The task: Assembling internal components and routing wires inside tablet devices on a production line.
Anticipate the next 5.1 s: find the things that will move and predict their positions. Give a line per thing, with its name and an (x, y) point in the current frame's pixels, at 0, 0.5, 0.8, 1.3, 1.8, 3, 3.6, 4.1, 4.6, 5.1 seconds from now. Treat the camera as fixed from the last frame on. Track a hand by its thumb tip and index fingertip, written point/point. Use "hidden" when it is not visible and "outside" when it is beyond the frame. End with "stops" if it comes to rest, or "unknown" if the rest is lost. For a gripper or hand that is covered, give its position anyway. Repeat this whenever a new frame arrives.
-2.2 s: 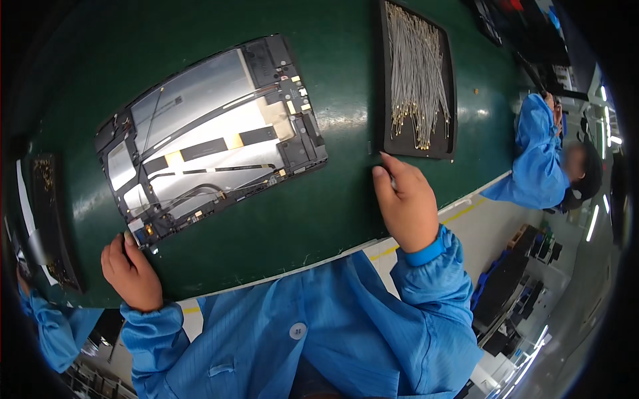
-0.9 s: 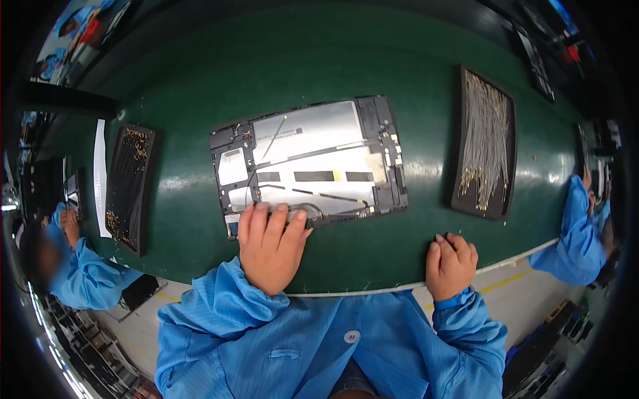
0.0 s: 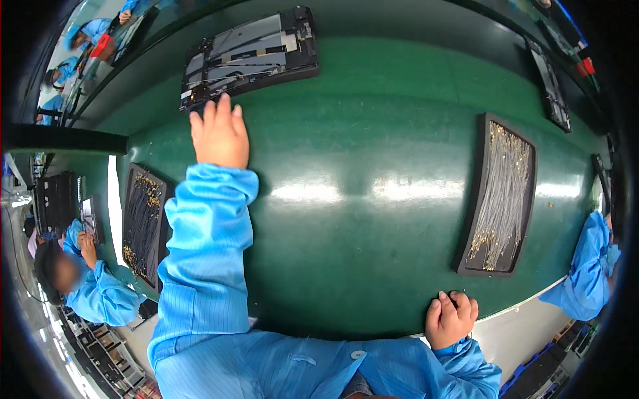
opened tablet chassis: (250, 56) (126, 109) stops
white pen-shaped pressing tool: hidden hidden (402, 207) hidden hidden hidden (406, 193) (407, 193) stops
left hand: (235, 111)/(223, 98) (253, 230)/(242, 216) (255, 227)/(245, 215) (257, 227)/(247, 214) (261, 231)/(252, 218) (259, 227)/(249, 213) (259, 226)/(249, 212) (262, 226)/(253, 216) (258, 230)/(247, 219) (258, 233)/(247, 220)
right hand: (439, 303)/(444, 295) (388, 218)/(394, 208) (392, 193)/(401, 192) (391, 175)/(401, 175) (391, 179)/(400, 180) (393, 186)/(407, 179) (393, 188)/(408, 182) (397, 185)/(406, 191) (395, 179)/(409, 180) (400, 183)/(410, 180)

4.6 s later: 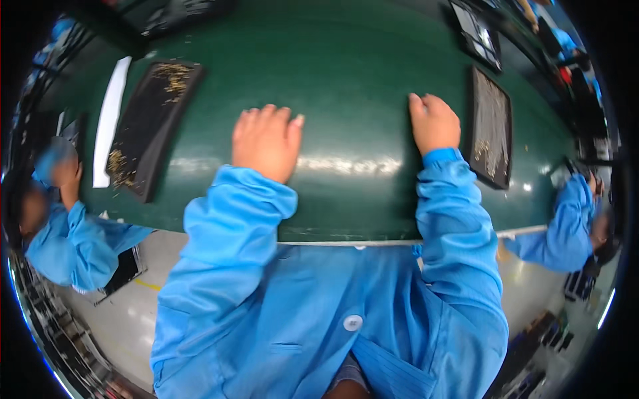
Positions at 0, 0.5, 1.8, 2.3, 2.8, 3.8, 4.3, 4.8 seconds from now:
opened tablet chassis: (475, 34) (475, 34) (475, 34) (475, 34) (475, 34) (475, 34) outside (387, 37)
white pen-shaped pressing tool: (427, 115) (429, 114) hidden hidden hidden (436, 107) (418, 46) (346, 157)

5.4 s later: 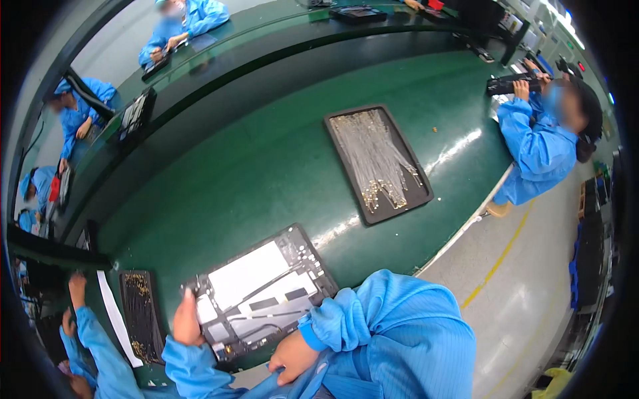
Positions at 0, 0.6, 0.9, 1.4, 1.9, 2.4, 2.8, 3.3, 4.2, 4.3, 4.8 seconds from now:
opened tablet chassis: (260, 291) (257, 254) stops
white pen-shaped pressing tool: (269, 317) (285, 332) (288, 338) (283, 340) (297, 344) (314, 347) (290, 312) (257, 292) (253, 270) (257, 259) (260, 267)
thin black cable: hidden hidden hidden hidden (202, 353) (280, 341) (210, 341) (213, 337) (219, 335) (217, 336) (255, 320)
left hand: (189, 292)/(201, 289) (136, 288)/(131, 288) (128, 258)/(124, 257) (123, 258)/(123, 258) (261, 354)/(261, 339) (276, 348)/(271, 341) (251, 316)/(248, 310) (250, 308)/(246, 300) (235, 326)/(240, 325) (229, 321)/(244, 321) (261, 334)/(262, 326)
right hand: (279, 381)/(277, 369) (264, 339)/(262, 325) (265, 343)/(264, 332) (250, 335)/(254, 329) (269, 346)/(272, 345) (283, 338)/(288, 344) (259, 292)/(266, 292) (257, 277)/(255, 262) (243, 237)/(247, 241) (251, 224)/(252, 228) (256, 233)/(251, 230)

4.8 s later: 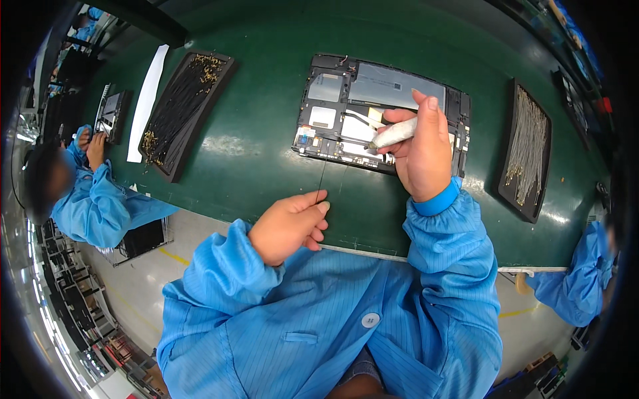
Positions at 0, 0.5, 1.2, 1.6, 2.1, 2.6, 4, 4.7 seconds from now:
white pen-shaped pressing tool: (393, 134) (341, 125) hidden hidden hidden hidden (448, 176) (436, 176)
thin black cable: (321, 184) (340, 135) (351, 87) stops
thin gray cable: hidden hidden (518, 169) (531, 188) (533, 197) (346, 200) (348, 151) (331, 141)
left hand: (324, 204)/(321, 194) (331, 176)/(332, 171) (282, 155)/(317, 166) (279, 148)/(313, 159) (286, 153)/(315, 161) (389, 231)/(405, 214) (391, 173)/(394, 167) (389, 181)/(394, 170)
right hand: (433, 99)/(408, 95) (331, 129)/(339, 112) (515, 186)/(517, 188) (530, 212)/(523, 214) (539, 223)/(530, 226) (419, 227)/(404, 233) (481, 170)/(469, 150) (412, 164)/(425, 153)

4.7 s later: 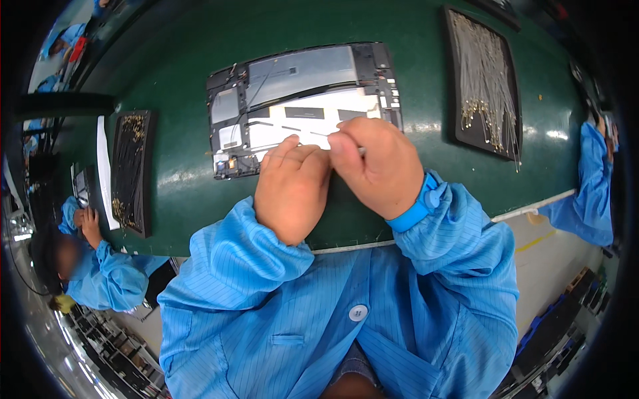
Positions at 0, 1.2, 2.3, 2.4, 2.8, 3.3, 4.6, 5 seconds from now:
opened tablet chassis: (304, 108) (263, 19) (136, 32) stops
white pen-shaped pressing tool: (360, 152) (343, 60) hidden hidden hidden hidden hidden (376, 152)
left hand: (326, 169)/(327, 156) (187, 143)/(188, 128) (256, 93)/(250, 81) (284, 102)/(281, 86) unknown
right hand: (326, 149)/(337, 132) outside/(320, 42) (447, 195)/(454, 189) (452, 195)/(459, 191) (466, 185)/(468, 182) (465, 182)/(467, 178) (445, 198)/(447, 192) (357, 101)/(360, 102)

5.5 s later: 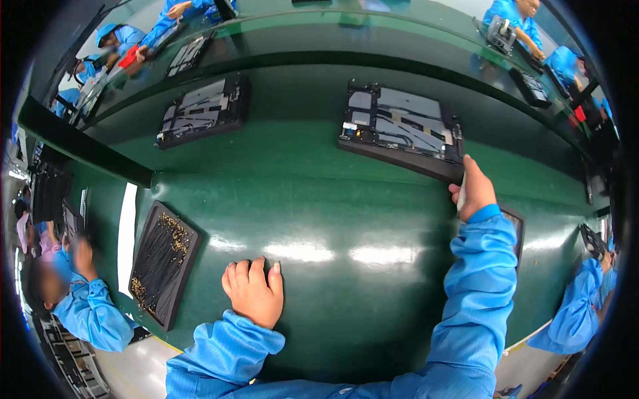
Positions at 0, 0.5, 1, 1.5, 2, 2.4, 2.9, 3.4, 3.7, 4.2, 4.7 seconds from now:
opened tablet chassis: (401, 128) (339, 101) (358, 223) (348, 291) (334, 317) stops
white pen-shaped pressing tool: (462, 195) (378, 167) (436, 297) (410, 324) (384, 346) (365, 361) (349, 368) (347, 384) (353, 362) (339, 334) hidden
thin black cable: hidden hidden hidden hidden hidden hidden hidden (238, 348) (239, 333) stops
left hand: (274, 270)/(259, 261) (275, 277)/(260, 264) (227, 269)/(215, 259) (279, 282)/(273, 263) (212, 263)/(204, 246) (161, 249)/(158, 251) (251, 340)/(256, 338) (307, 362)/(312, 357) (307, 329)/(309, 325) stops
right hand: (467, 156)/(461, 163) (388, 121)/(376, 139) (429, 258)/(423, 276) (424, 311)/(432, 298) (451, 321)/(461, 304) (349, 362)/(352, 345) (328, 356)/(327, 338) (324, 363)/(320, 360) (351, 335)/(342, 318) (362, 330)/(360, 311) (315, 338)/(322, 326)

